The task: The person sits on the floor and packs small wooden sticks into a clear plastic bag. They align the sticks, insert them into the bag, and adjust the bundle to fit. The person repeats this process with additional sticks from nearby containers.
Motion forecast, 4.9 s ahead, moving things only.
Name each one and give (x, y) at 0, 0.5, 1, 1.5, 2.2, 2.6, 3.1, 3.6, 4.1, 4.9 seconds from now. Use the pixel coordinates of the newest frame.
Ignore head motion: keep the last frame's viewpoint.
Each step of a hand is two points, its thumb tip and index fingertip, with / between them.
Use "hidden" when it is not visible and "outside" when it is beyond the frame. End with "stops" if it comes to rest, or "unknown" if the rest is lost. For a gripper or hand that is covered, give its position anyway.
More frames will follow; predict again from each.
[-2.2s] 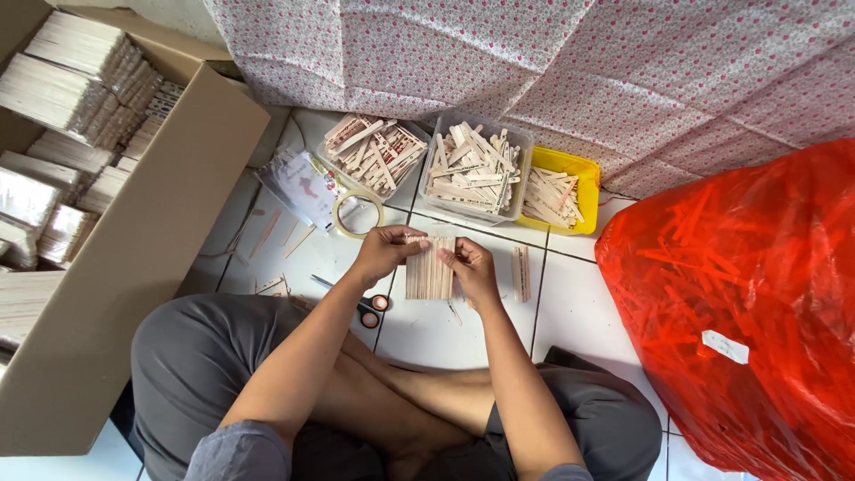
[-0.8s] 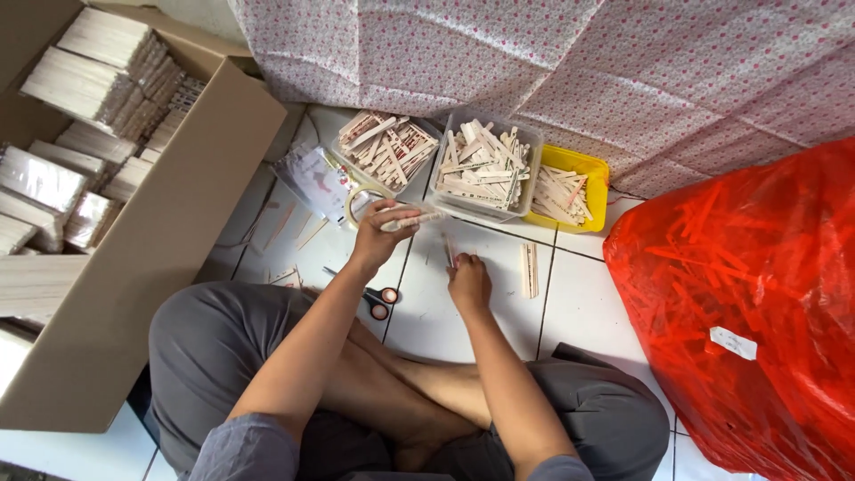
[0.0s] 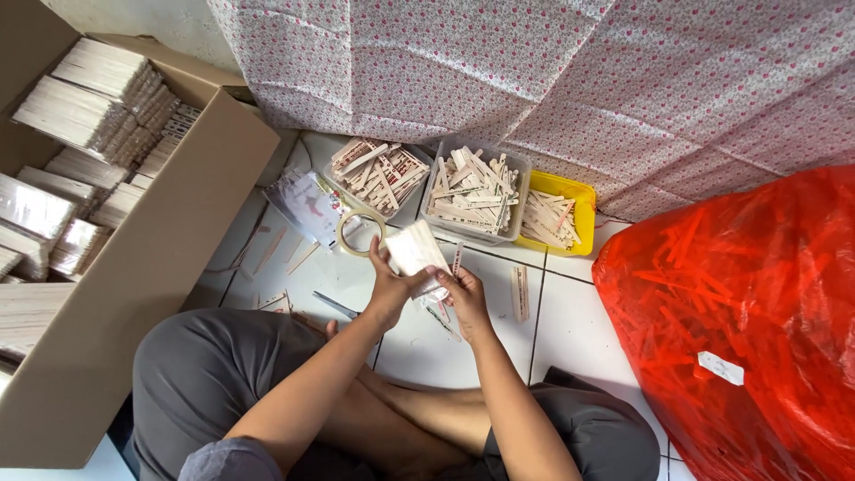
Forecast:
clear plastic bag of wooden sticks: (417, 257) (387, 241) (386, 243) (387, 241) (387, 242) (384, 244) (387, 249) (390, 244) stops
wooden stick with dark red print: (457, 261) (428, 280) (427, 275) (423, 275) (424, 275) (424, 283) (428, 280) stops
left hand: (437, 266)/(374, 236) (402, 232)/(390, 236) (404, 233)/(393, 238) (405, 234)/(390, 234) (410, 241)/(395, 237) (411, 244)/(392, 237) (404, 243)/(390, 244) (422, 249)/(398, 235) stops
right hand: (436, 272)/(436, 276) (436, 296)/(431, 297) (432, 293)/(431, 287) (432, 293)/(427, 283) (434, 298)/(430, 290) (431, 300)/(425, 293) (431, 299)/(430, 291) (437, 292)/(435, 285) (437, 295)/(432, 290) (439, 288)/(434, 280)

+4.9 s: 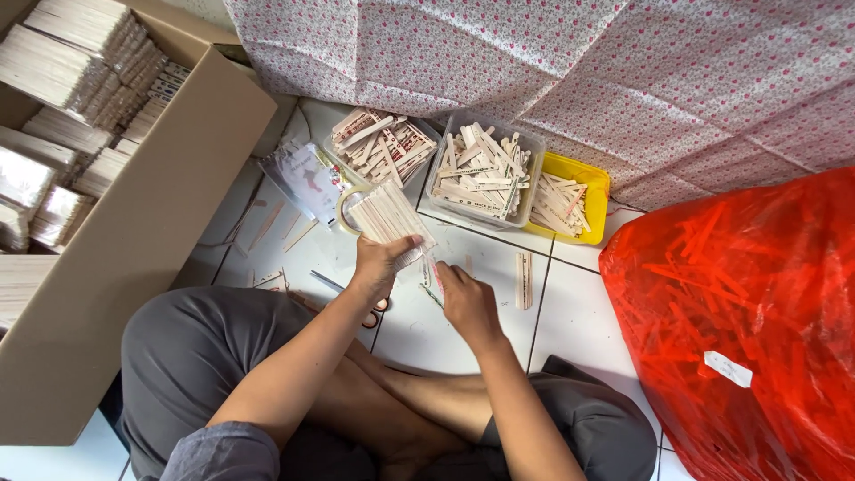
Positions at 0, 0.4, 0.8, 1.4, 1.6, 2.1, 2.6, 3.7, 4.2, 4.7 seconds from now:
clear plastic bag of wooden sticks: (390, 223) (398, 223) (403, 224) (421, 242) (420, 242) (402, 225) (402, 223) (436, 239) (464, 252) (467, 255)
wooden stick with dark red print: (433, 262) (438, 261) (438, 260) (442, 254) (441, 254) (439, 260) (443, 263) (479, 260) (510, 252) (520, 255)
left hand: (429, 240)/(403, 215) (431, 233)/(409, 213) (426, 225)/(415, 216) (425, 228)/(427, 236) (426, 228)/(427, 237) (420, 220)/(408, 215) (435, 233)/(403, 213) (428, 233)/(425, 226) (428, 226)/(432, 229) (440, 238)/(443, 229)
right hand: (442, 276)/(437, 267) (448, 273)/(445, 267) (444, 273)/(443, 266) (445, 269)/(445, 262) (444, 269)/(445, 261) (440, 270)/(446, 265) (441, 269)/(447, 267) (460, 259)/(462, 265) (478, 251)/(491, 258) (482, 255)/(495, 254)

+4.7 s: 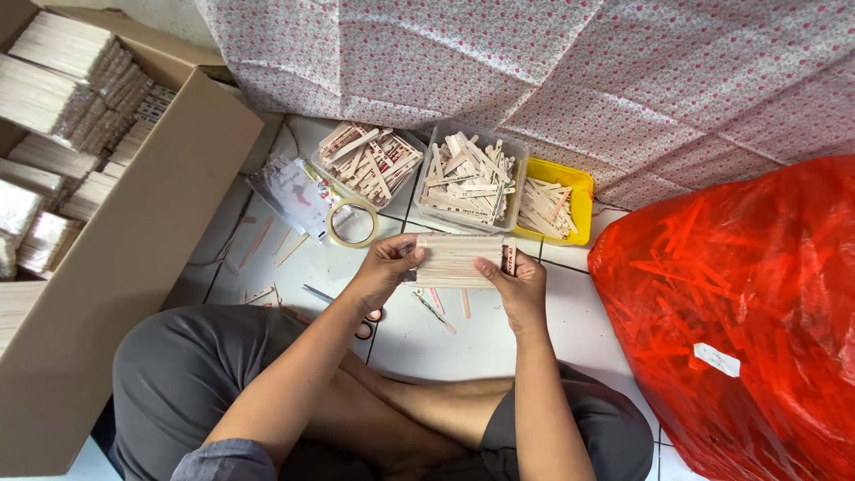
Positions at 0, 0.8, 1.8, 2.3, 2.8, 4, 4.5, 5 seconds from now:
clear plastic bag of wooden sticks: (458, 261) (459, 302) (471, 301) (451, 312) (439, 316) (406, 240) (411, 240) (416, 244)
wooden stick with dark red print: (509, 258) (510, 291) (522, 307) (517, 281) (503, 280) (459, 281) (471, 283) (472, 275)
left hand: (430, 245)/(433, 236) (463, 283)/(465, 274) (471, 297)/(464, 289) (469, 314)/(473, 255) (453, 286)/(437, 273) (405, 232)/(402, 229) (432, 240)/(422, 225) (434, 245)/(425, 235)
right hand: (472, 260)/(485, 259) (469, 296)/(486, 284) (470, 310)/(480, 295) (479, 296)/(499, 271) (464, 291)/(471, 279) (433, 273)/(432, 275) (441, 273)/(441, 276) (424, 275)/(446, 275)

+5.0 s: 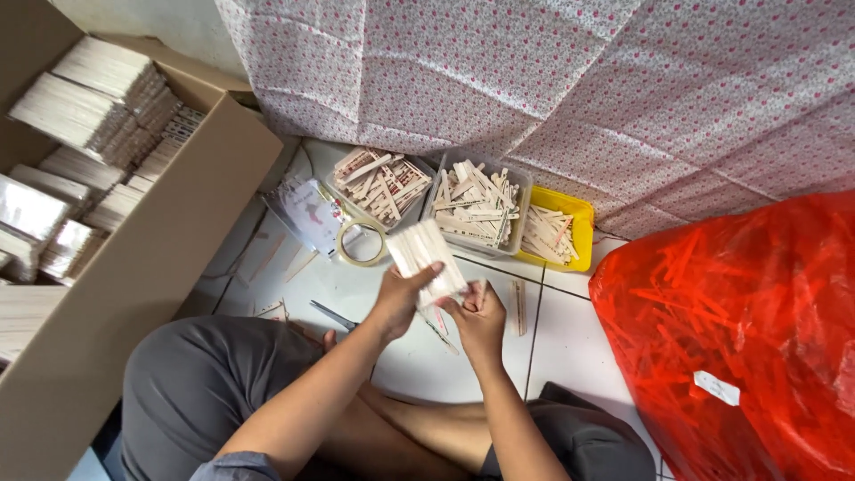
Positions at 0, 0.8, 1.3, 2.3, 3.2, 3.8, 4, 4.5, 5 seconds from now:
clear plastic bag of wooden sticks: (426, 263) (401, 251) (398, 250) (401, 254) (399, 245) (424, 262) (435, 272) (417, 259) (405, 255)
wooden stick with dark red print: (480, 295) (433, 290) (428, 290) (432, 294) hidden hidden hidden hidden hidden
wooden stick with pink marking: (440, 321) (440, 321) (440, 321) (440, 321) (440, 321) (440, 321) (440, 321) (438, 306) (443, 295)
left hand: (444, 265)/(435, 255) (429, 249)/(409, 241) (428, 249)/(405, 240) (430, 254)/(407, 245) (435, 254)/(417, 243) (454, 281)/(441, 266) (462, 290)/(449, 275) (434, 252)/(419, 254) (424, 245)/(410, 246)
right hand: (434, 294)/(455, 294) (438, 301)/(438, 301) (431, 301)/(435, 303) (437, 303)/(441, 308) (450, 304)/(457, 304) (439, 305)/(444, 314) (448, 304)/(466, 320) (432, 319)/(443, 298) (444, 303)/(446, 302)

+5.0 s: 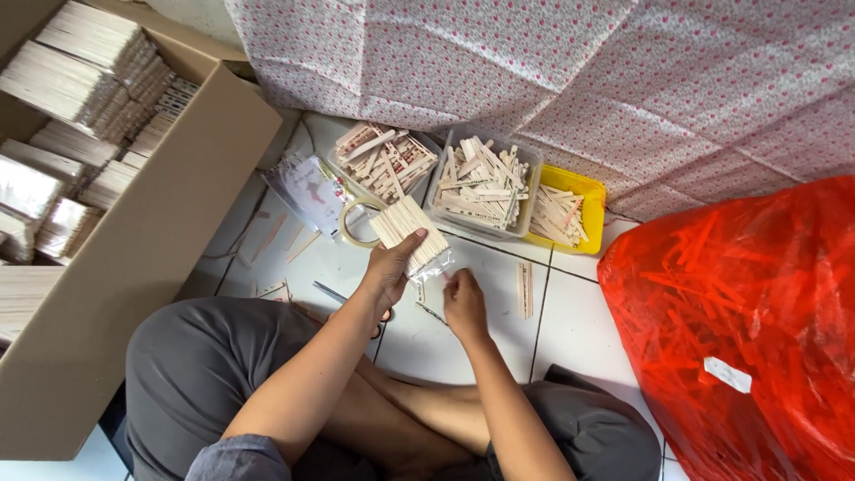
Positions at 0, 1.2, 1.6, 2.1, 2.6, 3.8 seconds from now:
clear plastic bag of wooden sticks: (409, 237) (425, 248) (409, 230) (416, 235) (402, 234) (399, 234)
wooden stick with pink marking: (448, 279) (469, 265) (454, 268) (446, 271) (434, 270) (432, 266)
left hand: (429, 226)/(413, 227) (446, 239)/(435, 242) (437, 232)/(417, 224) (443, 235)/(424, 225) (429, 230)/(408, 229) (422, 231)/(411, 227)

